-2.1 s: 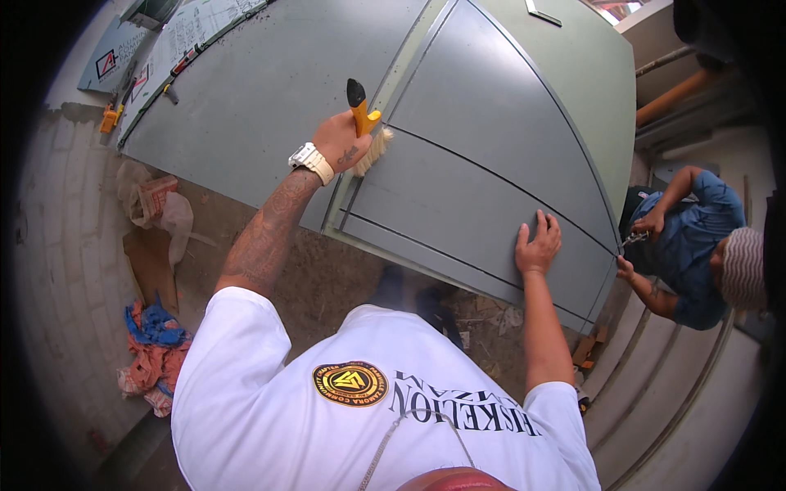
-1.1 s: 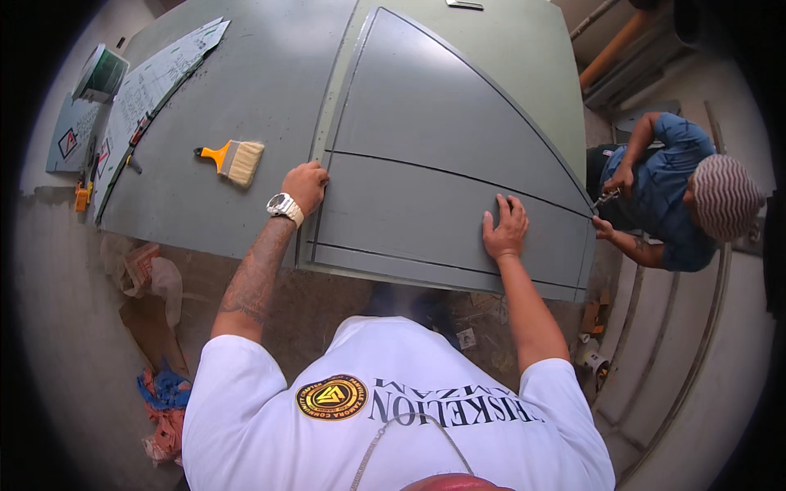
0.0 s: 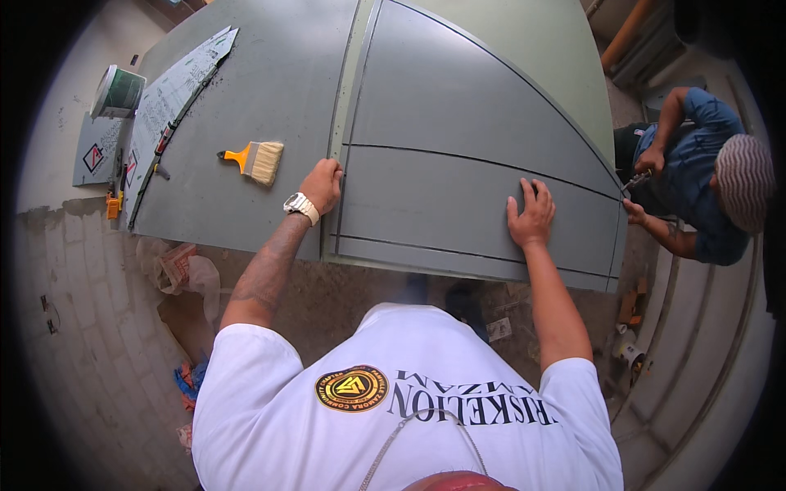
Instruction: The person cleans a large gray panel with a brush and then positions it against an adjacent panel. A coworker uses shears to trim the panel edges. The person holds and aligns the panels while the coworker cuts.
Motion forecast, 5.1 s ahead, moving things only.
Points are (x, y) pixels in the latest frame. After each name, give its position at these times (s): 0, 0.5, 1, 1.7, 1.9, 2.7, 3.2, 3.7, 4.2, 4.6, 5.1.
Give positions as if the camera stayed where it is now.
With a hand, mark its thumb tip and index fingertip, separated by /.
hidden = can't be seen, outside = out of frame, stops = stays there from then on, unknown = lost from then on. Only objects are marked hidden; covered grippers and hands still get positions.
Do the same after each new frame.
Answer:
gray grooved trapezoid panel: (467, 147) (486, 154) (492, 158) (462, 149) (469, 146) (510, 157) (506, 156) (513, 157) (519, 160) stops
left hand: (338, 171)/(337, 171) (338, 183)/(339, 170) (334, 172)/(335, 169) (337, 274)/(333, 271) (346, 189)/(345, 185) (414, 189)/(408, 160) (412, 184)/(405, 154) (413, 179)/(395, 151) unknown
right hand: (511, 199)/(524, 180) (510, 200)/(523, 180) (509, 201)/(523, 182) (520, 203)/(534, 183) (520, 204)/(533, 184) (518, 200)/(535, 183) (533, 221)/(552, 205) (527, 219)/(545, 201) stops

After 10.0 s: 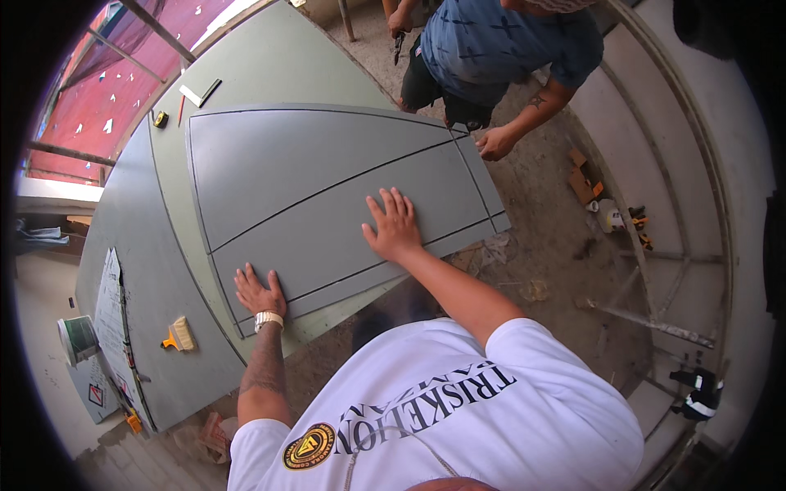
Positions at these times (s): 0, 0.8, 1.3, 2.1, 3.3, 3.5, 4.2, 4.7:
gray grooved trapezoid panel: (323, 188) (309, 190) (302, 195) (307, 196) (293, 202) (299, 198) (316, 193) (301, 201)
left hand: (272, 273)/(246, 264) (276, 274)/(249, 265) (278, 273)/(251, 265) (279, 268)/(252, 259) (326, 317)/(309, 276) (320, 307)/(310, 274) (321, 309)/(307, 271) (326, 302)/(314, 270)
right hand: (367, 225)/(371, 196) (370, 225)/(374, 197) (373, 224)/(377, 196) (374, 239)/(372, 209) (384, 279)/(371, 250) stops

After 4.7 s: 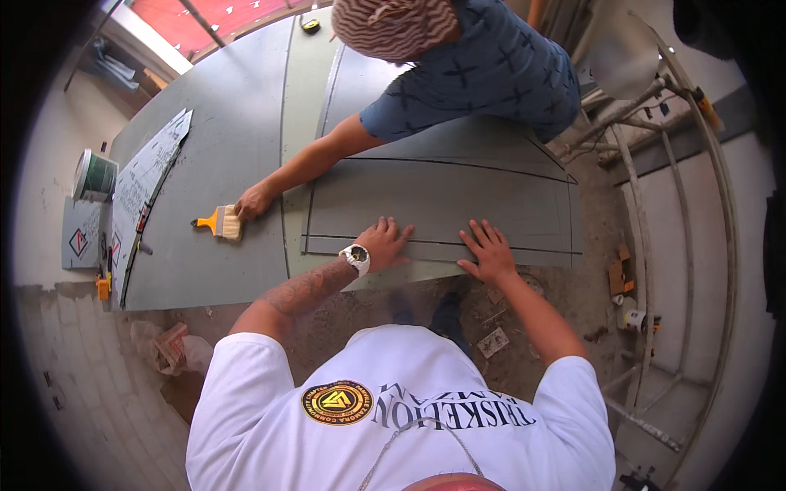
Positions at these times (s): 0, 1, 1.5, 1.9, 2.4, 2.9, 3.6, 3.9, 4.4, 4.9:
gray grooved trapezoid panel: (430, 162) (413, 158) (422, 156) stops
left hand: (403, 260)/(408, 226) (359, 211)/(345, 189) stops

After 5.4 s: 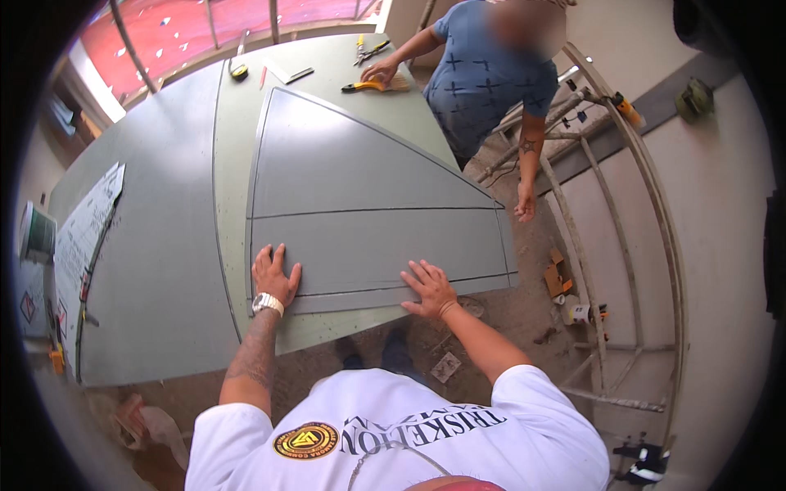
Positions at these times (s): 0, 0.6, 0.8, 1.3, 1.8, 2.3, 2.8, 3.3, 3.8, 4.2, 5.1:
gray grooved trapezoid panel: (356, 209) (362, 204) (363, 203) (365, 203) (368, 205) (361, 206) (355, 208) (364, 208) (367, 205) (368, 208) (375, 208)
left hand: (297, 268)/(281, 246) (293, 269)/(278, 247) (295, 267)/(280, 246) (423, 164)/(417, 166) (496, 194)/(489, 194) (342, 248)/(338, 234) (306, 273)/(295, 253) stops

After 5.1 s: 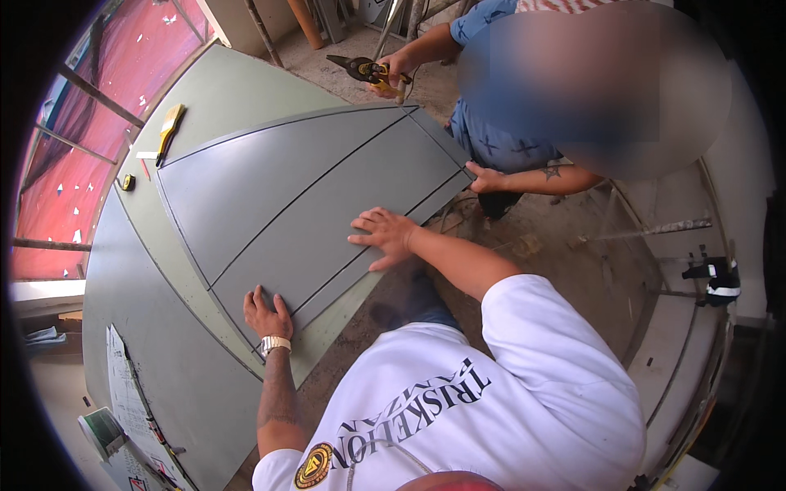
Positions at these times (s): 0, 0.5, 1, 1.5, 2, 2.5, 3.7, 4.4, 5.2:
gray grooved trapezoid panel: (292, 200) (295, 197) (295, 201) (297, 205) (295, 203) (298, 204) (295, 202) (311, 200) (296, 205)

